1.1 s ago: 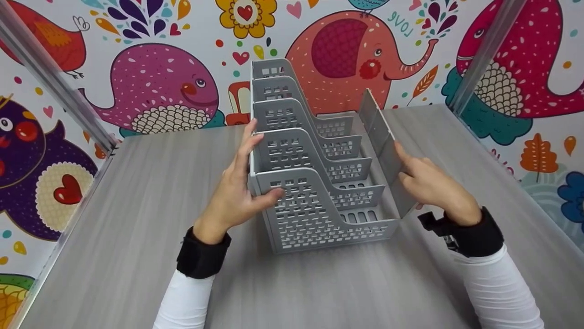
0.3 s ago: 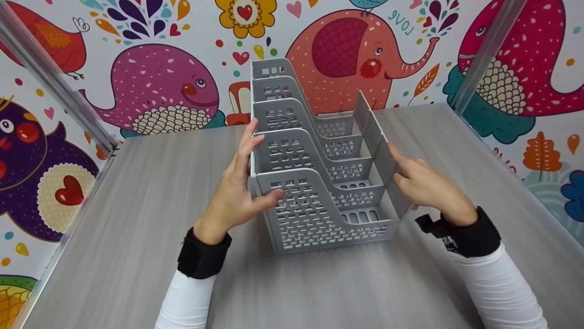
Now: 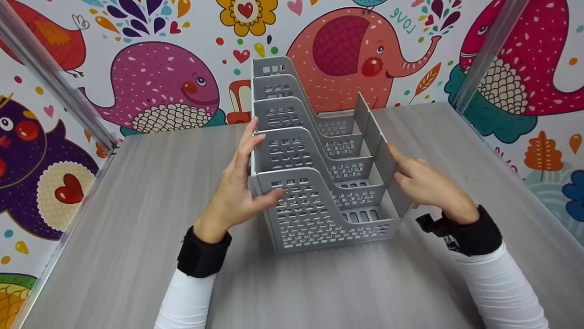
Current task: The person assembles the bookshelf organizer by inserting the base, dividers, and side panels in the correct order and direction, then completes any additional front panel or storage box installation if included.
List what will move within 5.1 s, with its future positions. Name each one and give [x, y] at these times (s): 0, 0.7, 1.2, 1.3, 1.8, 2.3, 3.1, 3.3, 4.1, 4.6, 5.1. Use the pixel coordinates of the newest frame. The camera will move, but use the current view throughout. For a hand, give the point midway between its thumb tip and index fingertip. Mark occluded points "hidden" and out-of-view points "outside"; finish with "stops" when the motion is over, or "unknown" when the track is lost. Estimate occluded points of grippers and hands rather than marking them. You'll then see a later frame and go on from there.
gray front panel: [381, 151] [382, 151] [378, 151] [379, 151] [383, 151] [384, 151] [379, 158] [379, 158] [377, 164] [376, 167] [375, 169]
right hand: [390, 161] [390, 158] [379, 146] [378, 146] [381, 144] [379, 145] [375, 147] [374, 147] unknown

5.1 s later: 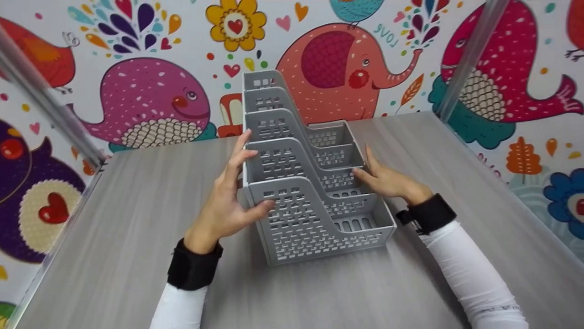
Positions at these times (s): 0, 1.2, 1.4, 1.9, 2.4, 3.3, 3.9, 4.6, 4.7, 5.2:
gray slotted file organizer: [307, 178] [308, 175] [302, 164] [299, 157] [296, 150] [307, 134] [307, 132] [305, 125] [305, 126] hidden
gray front panel: [367, 176] [365, 178] [367, 182] [363, 193] [335, 201] [318, 196] [318, 191] [316, 183] [316, 182] hidden
left hand: [266, 179] [263, 175] [240, 158] [299, 191] [271, 180] [259, 196] [258, 192] stops
right hand: [360, 160] [343, 149] [351, 148] [361, 155] [355, 178] [348, 189] [371, 178] [368, 171] [367, 170] unknown

